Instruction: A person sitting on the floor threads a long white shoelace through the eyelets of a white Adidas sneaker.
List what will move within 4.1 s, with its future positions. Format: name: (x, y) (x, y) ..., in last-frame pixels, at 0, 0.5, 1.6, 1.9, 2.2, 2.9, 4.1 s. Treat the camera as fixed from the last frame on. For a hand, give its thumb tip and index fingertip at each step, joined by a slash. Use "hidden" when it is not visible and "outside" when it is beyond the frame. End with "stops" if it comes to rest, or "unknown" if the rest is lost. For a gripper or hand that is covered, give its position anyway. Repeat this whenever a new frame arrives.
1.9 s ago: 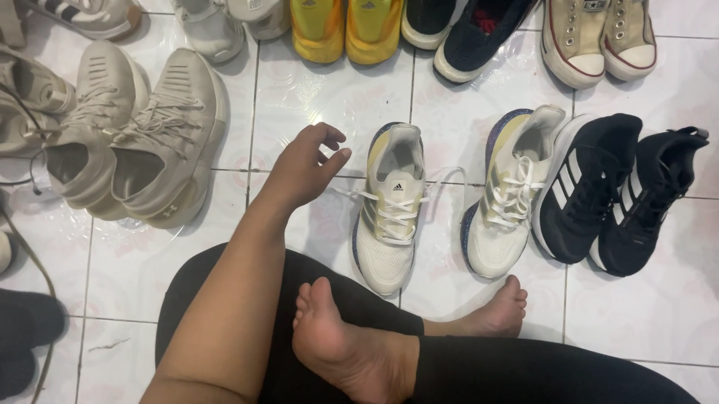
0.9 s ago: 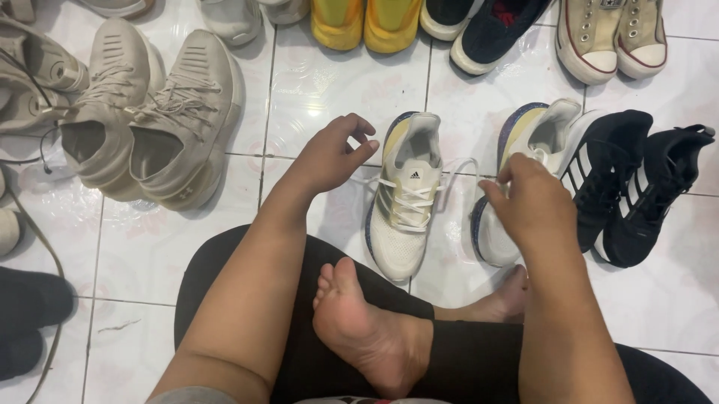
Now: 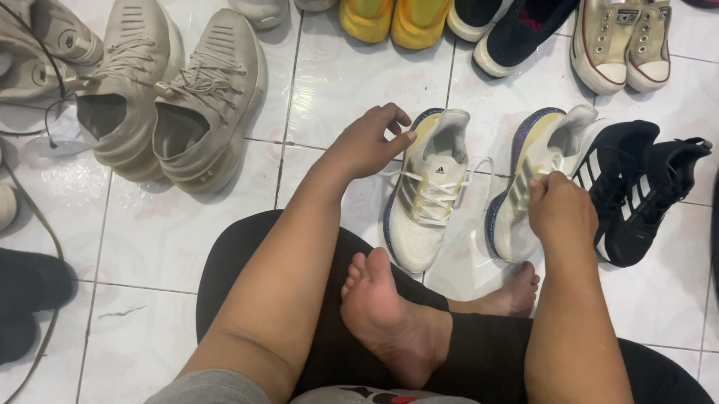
white Adidas sneaker: (532, 180) (528, 181) (554, 181) (566, 179) (585, 178) stops
left hand: (412, 134)/(408, 128) (415, 136)/(410, 131) (419, 140)/(413, 134) (420, 141)/(415, 134) (423, 143)/(417, 136) (422, 144)/(416, 138) (418, 170)/(419, 159)
right hand: (538, 183)/(542, 195) (532, 183)/(548, 189) (563, 185)/(566, 177) (565, 186)/(558, 176) (531, 201)/(533, 187) (529, 205)/(533, 198) (548, 184)/(537, 173)

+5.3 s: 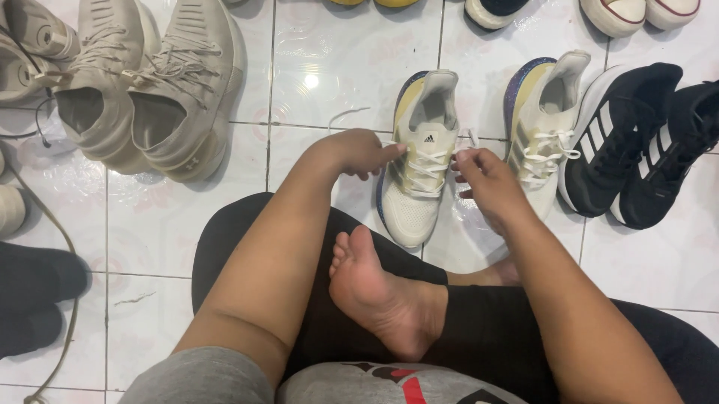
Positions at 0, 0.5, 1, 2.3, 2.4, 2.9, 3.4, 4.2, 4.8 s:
white shoelace: (426, 160) (431, 156) (432, 154) (426, 156) (427, 157) (426, 157) (453, 141) (437, 134) (427, 152)
left hand: (400, 148)/(379, 168) (421, 141)/(419, 118) (433, 179)/(421, 130) (359, 67)/(369, 84) (358, 70)/(347, 66) (405, 128)/(399, 135) (461, 140)/(475, 138) (435, 130)/(427, 155) (342, 133)/(326, 139)
right hand: (462, 154)/(456, 159) (482, 135)/(471, 131) (484, 133)/(488, 116) (503, 125)/(497, 117) (502, 125)/(496, 117) (488, 135)/(488, 119) (439, 159)/(430, 153) (435, 157)/(437, 126) (541, 149)/(549, 176)

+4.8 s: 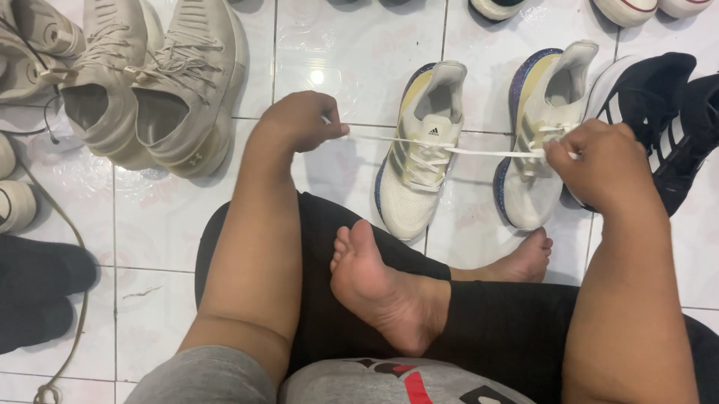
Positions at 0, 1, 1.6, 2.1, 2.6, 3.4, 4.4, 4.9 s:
white Adidas sneaker: (420, 151) (420, 151) (420, 151) (420, 151) (420, 151) (420, 151) (420, 151) (407, 161)
left hand: (347, 128)/(331, 134) (387, 136)/(385, 136) (434, 158)/(439, 155) (439, 160)/(432, 149) (438, 147)/(436, 139) (393, 151)/(389, 149) (376, 76)/(380, 59) (384, 96)/(380, 81)
right hand: (550, 143)/(558, 171) (470, 155)/(471, 160) (448, 150)/(445, 141) (436, 155)/(436, 150) (435, 162)/(439, 151) (472, 141)/(485, 149) (446, 151)/(443, 138) (417, 134)/(435, 125)

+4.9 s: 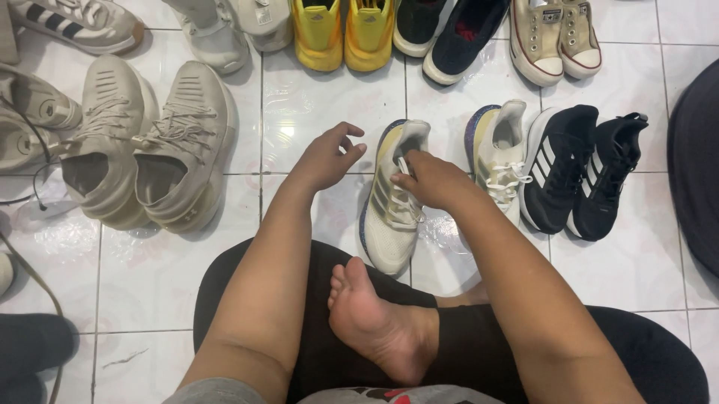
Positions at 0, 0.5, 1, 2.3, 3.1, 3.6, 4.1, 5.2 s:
white Adidas sneaker: (393, 199) (389, 200) (448, 178) (321, 135) (254, 156) stops
white Adidas sneaker: (497, 168) (497, 168) (502, 186) (381, 115) (303, 133) stops
pair of black sneakers with white stripes: (581, 172) (581, 172) (581, 172) (581, 172) (581, 172) (572, 175) (429, 133) (355, 125)
left hand: (364, 147)/(359, 135) (367, 149)/(363, 135) (373, 159)/(369, 146) (402, 153)/(401, 149) (387, 143)/(382, 131) (364, 131)/(331, 133) (348, 105)/(330, 94) (367, 119)/(342, 93)
right hand: (395, 177)/(408, 168) (402, 210)/(408, 179) (477, 178)/(475, 151) (349, 148)/(362, 128) (517, 123)/(535, 103) (565, 179)/(579, 192) (436, 146)/(453, 149) (415, 56)/(434, 2)

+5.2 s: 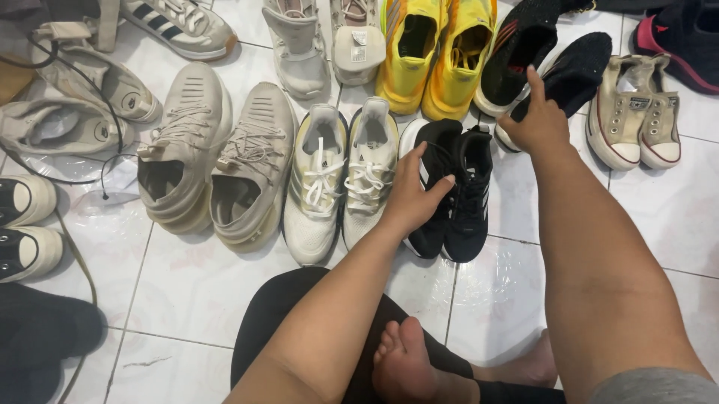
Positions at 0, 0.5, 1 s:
pair of black sneakers with white stripes: (449, 191) (445, 189) (456, 210)
pair of black sneakers with red stripes: (541, 67) (577, 71) (606, 283)
left hand: (451, 179)/(424, 144) (456, 199)/(434, 146) (451, 197)/(432, 151)
right hand: (500, 118)/(531, 71) (601, 61)/(602, 59) (706, 253)/(698, 254)

